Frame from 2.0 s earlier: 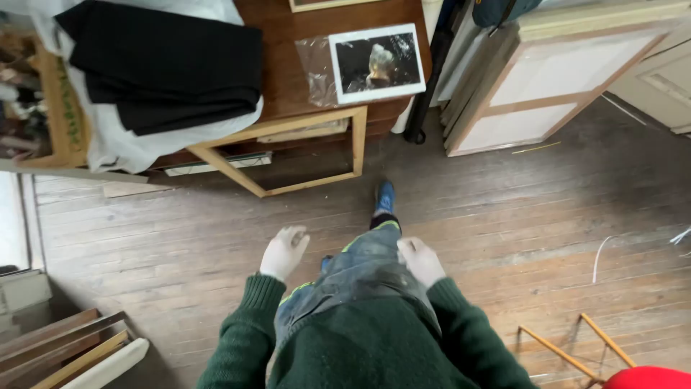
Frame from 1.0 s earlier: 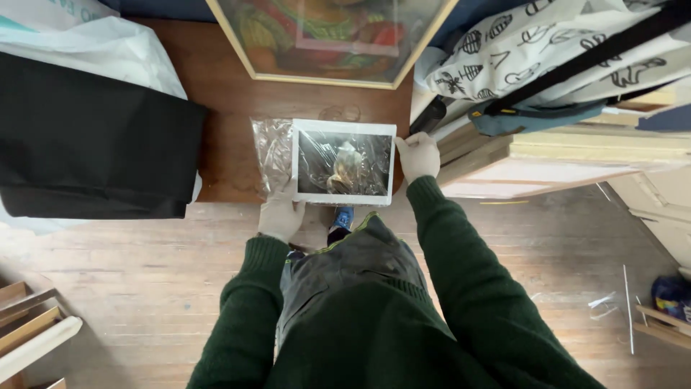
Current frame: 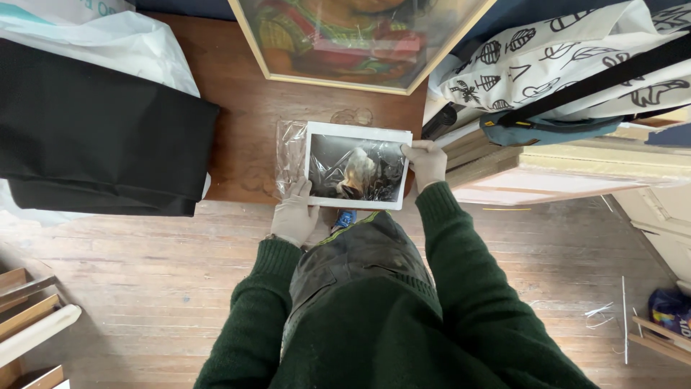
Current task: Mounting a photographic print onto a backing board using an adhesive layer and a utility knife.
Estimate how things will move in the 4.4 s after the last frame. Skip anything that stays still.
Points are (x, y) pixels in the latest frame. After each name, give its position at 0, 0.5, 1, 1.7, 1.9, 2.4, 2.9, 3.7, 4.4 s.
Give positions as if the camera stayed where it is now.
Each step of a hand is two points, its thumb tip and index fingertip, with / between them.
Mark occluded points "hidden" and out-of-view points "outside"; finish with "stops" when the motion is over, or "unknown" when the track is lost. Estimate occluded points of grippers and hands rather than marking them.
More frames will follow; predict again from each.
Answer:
photographic print with white border: (357, 166) (390, 177) (369, 173) (403, 176) (427, 168) (440, 131) (411, 125) (469, 311) (496, 333)
left hand: (316, 205)/(308, 181) (314, 215)/(307, 191) (304, 212)/(291, 189) (298, 210)/(285, 191) (300, 213)/(292, 194) (281, 207)/(281, 189) (311, 106)/(324, 102) (403, 229)/(402, 247) (436, 255)/(433, 269)
right hand: (404, 147)/(410, 144) (445, 162)/(441, 158) (425, 171)/(417, 172) (457, 176)/(447, 175) (488, 173)/(477, 173) (503, 135)/(490, 138) (481, 136)/(467, 143) outside outside/(374, 382)

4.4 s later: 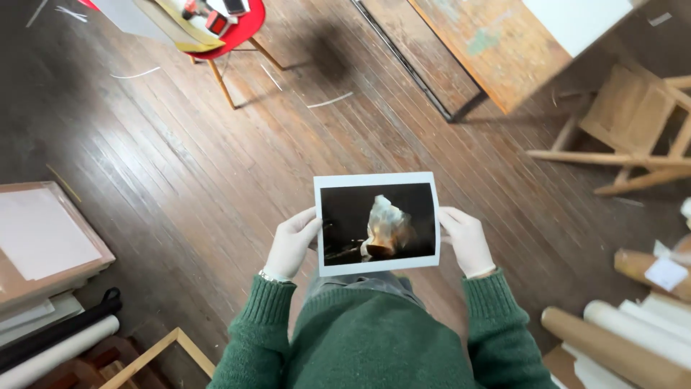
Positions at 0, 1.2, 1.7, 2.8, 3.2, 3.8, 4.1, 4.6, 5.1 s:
photographic print with white border: (378, 224) (404, 48) (366, 67) (338, 38) (337, 41) (337, 41) (337, 38) (343, 38) (331, 9)
yellow envelope with gray flap: (157, 19) (157, 19) (157, 19) (285, 38) (292, 38) (295, 37) (290, 36) (287, 26) (276, 26)
beige adhesive sheet: hidden hidden (290, 6) (285, 1) outside outside outside outside outside
left hand: (318, 218)/(328, 208) (389, 76)/(380, 76) (347, 96)/(342, 88) (320, 64)/(319, 56) (321, 63)/(320, 57) (320, 64)/(319, 57) (320, 61)/(319, 54) (325, 60)/(325, 56) (309, 33)/(299, 25)
right hand: (440, 213)/(430, 211) (352, 19)/(353, 28) (300, 23)/(309, 21) (295, 5)/(297, 4) (300, 3)/outside (300, 6)/(300, 7) (296, 6)/(299, 8) outside/(302, 1) outside

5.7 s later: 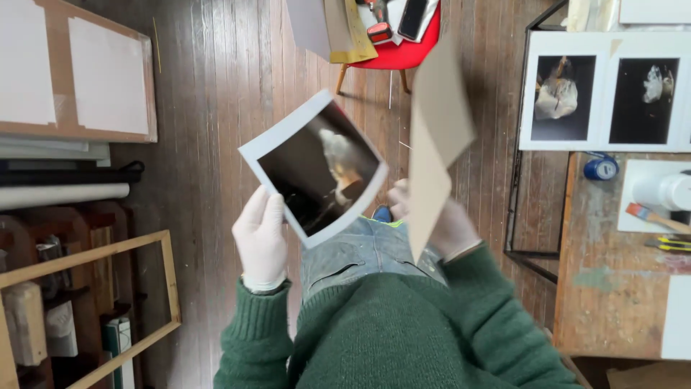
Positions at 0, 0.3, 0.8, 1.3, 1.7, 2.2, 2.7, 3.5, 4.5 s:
photographic print with white border: (316, 170) (322, 238) hidden hidden hidden hidden hidden hidden hidden
beige adhesive sheet: (437, 135) (391, 182) (355, 274) (364, 343) outside outside outside outside outside
left hand: (279, 199)/(277, 180) (311, 248)/(322, 233) (276, 282)/(300, 268) (308, 335)/(324, 312) outside/(383, 379) outside outside outside outside
right hand: (421, 189)/(408, 174) (413, 229)/(401, 218) (393, 313)/(397, 301) outside outside outside outside outside outside

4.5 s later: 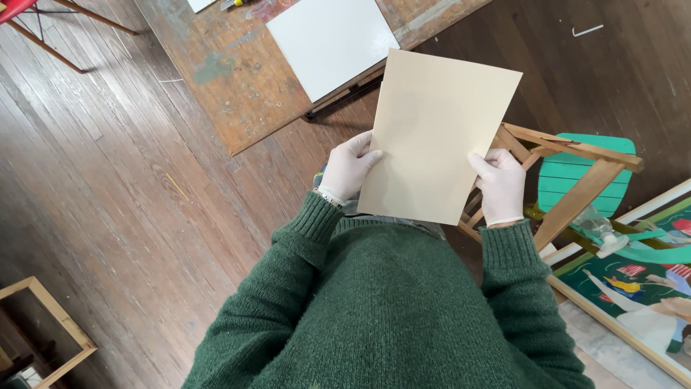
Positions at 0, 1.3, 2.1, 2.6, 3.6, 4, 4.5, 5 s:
beige adhesive sheet: (432, 137) (345, 110) (168, 30) (189, 49) (191, 54) (188, 70) (196, 79) (219, 68)
white backing board: (333, 40) (333, 40) (342, 9) (334, 36) (350, 34) (321, 14) (309, 5) outside
left hand: (380, 154)/(381, 132) (305, 127)/(304, 121) (174, 68)/(173, 64) (200, 78)/(197, 73) (201, 91)/(195, 80) (200, 106)/(195, 98) (203, 114)/(198, 106) (218, 104)/(215, 98)
right hand: (473, 154)/(475, 154) (379, 108)/(381, 103) outside outside (366, 81)/(361, 89) (324, 72)/(315, 81) (311, 70)/(307, 79) (331, 58)/(328, 72)

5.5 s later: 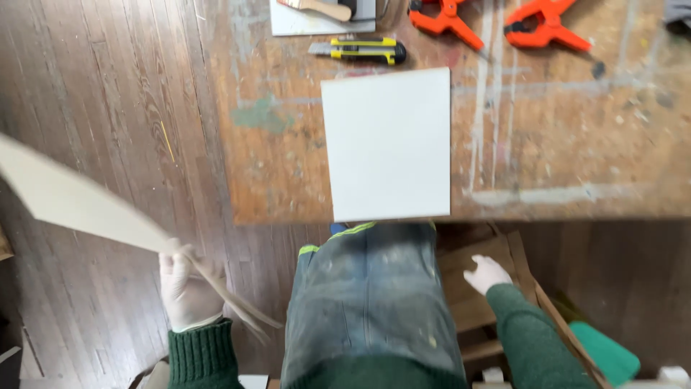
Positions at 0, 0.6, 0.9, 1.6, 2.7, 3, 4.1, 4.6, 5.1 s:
photographic print with white border: hidden hidden hidden (234, 160) (230, 190) (236, 187) (264, 216) (262, 208) (256, 214)
beige adhesive sheet: (108, 216) (191, 223) (205, 226) (162, 161) (227, 209) (197, 190) (159, 209) (176, 205) (179, 206)
yellow and black utility knife: (360, 50) (360, 50) (360, 50) (360, 50) (360, 50) (360, 50) (329, 48) (456, 116) (440, 154)
left hand: (177, 260)/(176, 255) (195, 211)/(208, 193) (202, 223)/(213, 217) (194, 195)/(190, 181) (217, 217)/(214, 186) (206, 215)/(189, 191) (205, 221)/(200, 217) (210, 216)/(206, 209) (210, 214)/(206, 207)
right hand: (464, 268)/(472, 256) (433, 222)/(437, 205) (437, 208)/(439, 194) (442, 223)/(442, 214) (450, 295)/(439, 281) (478, 267)/(468, 251) (340, 60)/(338, 45) (465, 119)/(459, 121) (441, 162)/(438, 139)

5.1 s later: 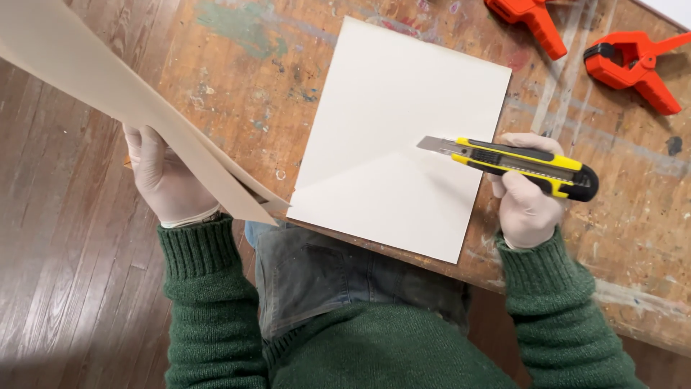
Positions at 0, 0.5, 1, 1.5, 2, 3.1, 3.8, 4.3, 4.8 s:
photographic print with white border: (221, 160) (221, 174) (224, 170) (224, 173) (225, 178) stops
beige adhesive sheet: (103, 86) (109, 95) (112, 93) (114, 94) stops
yellow and black utility knife: (511, 165) (490, 169) stops
right hand: (513, 174)/(518, 141) (488, 177)/(488, 144) (487, 174)/(487, 143) (486, 175)/(488, 143) (487, 175)/(489, 142) (490, 176)/(491, 143) (491, 174)/(494, 142) (488, 177)/(489, 144) (488, 177)/(488, 145)

